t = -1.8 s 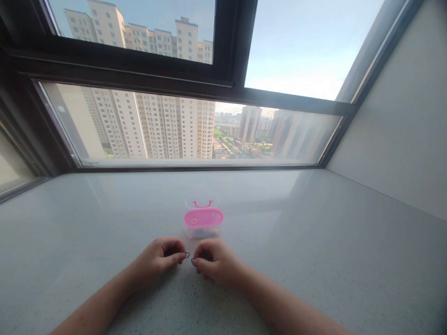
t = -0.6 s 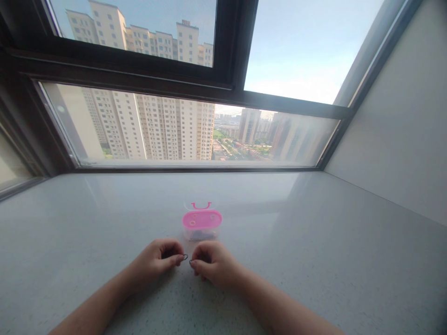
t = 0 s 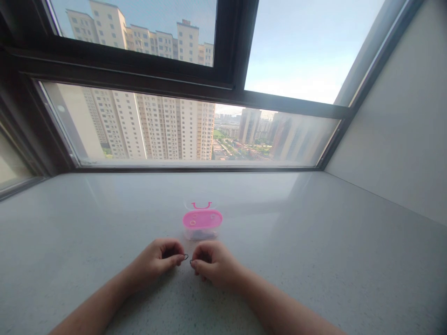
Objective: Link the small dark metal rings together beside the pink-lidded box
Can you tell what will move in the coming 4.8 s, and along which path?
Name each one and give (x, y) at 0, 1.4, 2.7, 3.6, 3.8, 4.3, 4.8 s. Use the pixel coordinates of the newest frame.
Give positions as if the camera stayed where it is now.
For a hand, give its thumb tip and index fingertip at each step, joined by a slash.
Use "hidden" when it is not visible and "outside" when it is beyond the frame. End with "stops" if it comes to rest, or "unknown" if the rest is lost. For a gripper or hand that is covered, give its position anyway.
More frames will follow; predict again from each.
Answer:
small dark metal ring: (185, 257) (184, 257) (190, 255) (192, 261) (194, 262) (192, 260) hidden
left hand: (186, 256)/(182, 263) (186, 256)/(182, 262) (187, 257)/(186, 263) (186, 263)/(187, 271) (188, 263)/(189, 271) (187, 261)/(189, 268) (188, 259)/(188, 266)
right hand: (194, 265)/(193, 266) (194, 266)/(193, 267) (195, 257)/(194, 259) (196, 261)/(191, 262) (197, 259)/(192, 261) (197, 263)/(185, 264) (196, 261)/(183, 260)

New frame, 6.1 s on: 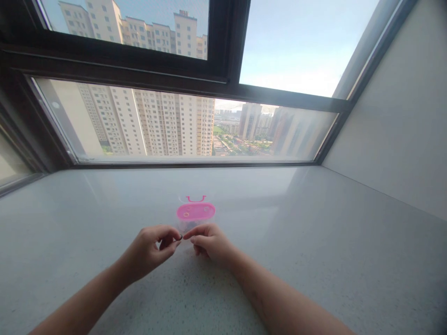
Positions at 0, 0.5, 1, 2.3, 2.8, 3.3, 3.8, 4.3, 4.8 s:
left hand: (178, 242)/(178, 244) (197, 210)/(200, 213) (198, 213)/(201, 217) (183, 187)/(184, 192) (184, 188)/(188, 190) (170, 185)/(182, 191) (196, 207)/(197, 207) (197, 215)/(203, 203) (196, 217)/(203, 205)
right hand: (192, 242)/(183, 239) (192, 242)/(183, 241) (191, 243)/(183, 244) (190, 248)/(182, 250) (198, 226)/(221, 199) (202, 218)/(223, 200) unknown

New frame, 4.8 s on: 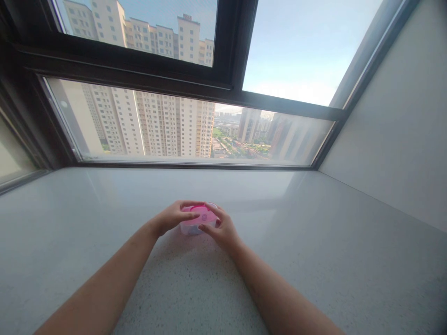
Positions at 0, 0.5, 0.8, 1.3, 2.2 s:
pink-lidded clear plastic box: (198, 221) (194, 228) (194, 230) (189, 230) (188, 219)
left hand: (199, 215)/(205, 205) (197, 222)/(204, 210) (197, 224)/(203, 209) (196, 222)/(198, 210) (190, 212)/(186, 206)
right hand: (199, 228)/(204, 204) (196, 236)/(202, 208) (195, 237)/(200, 211) (194, 247)/(187, 207) (193, 226)/(191, 202)

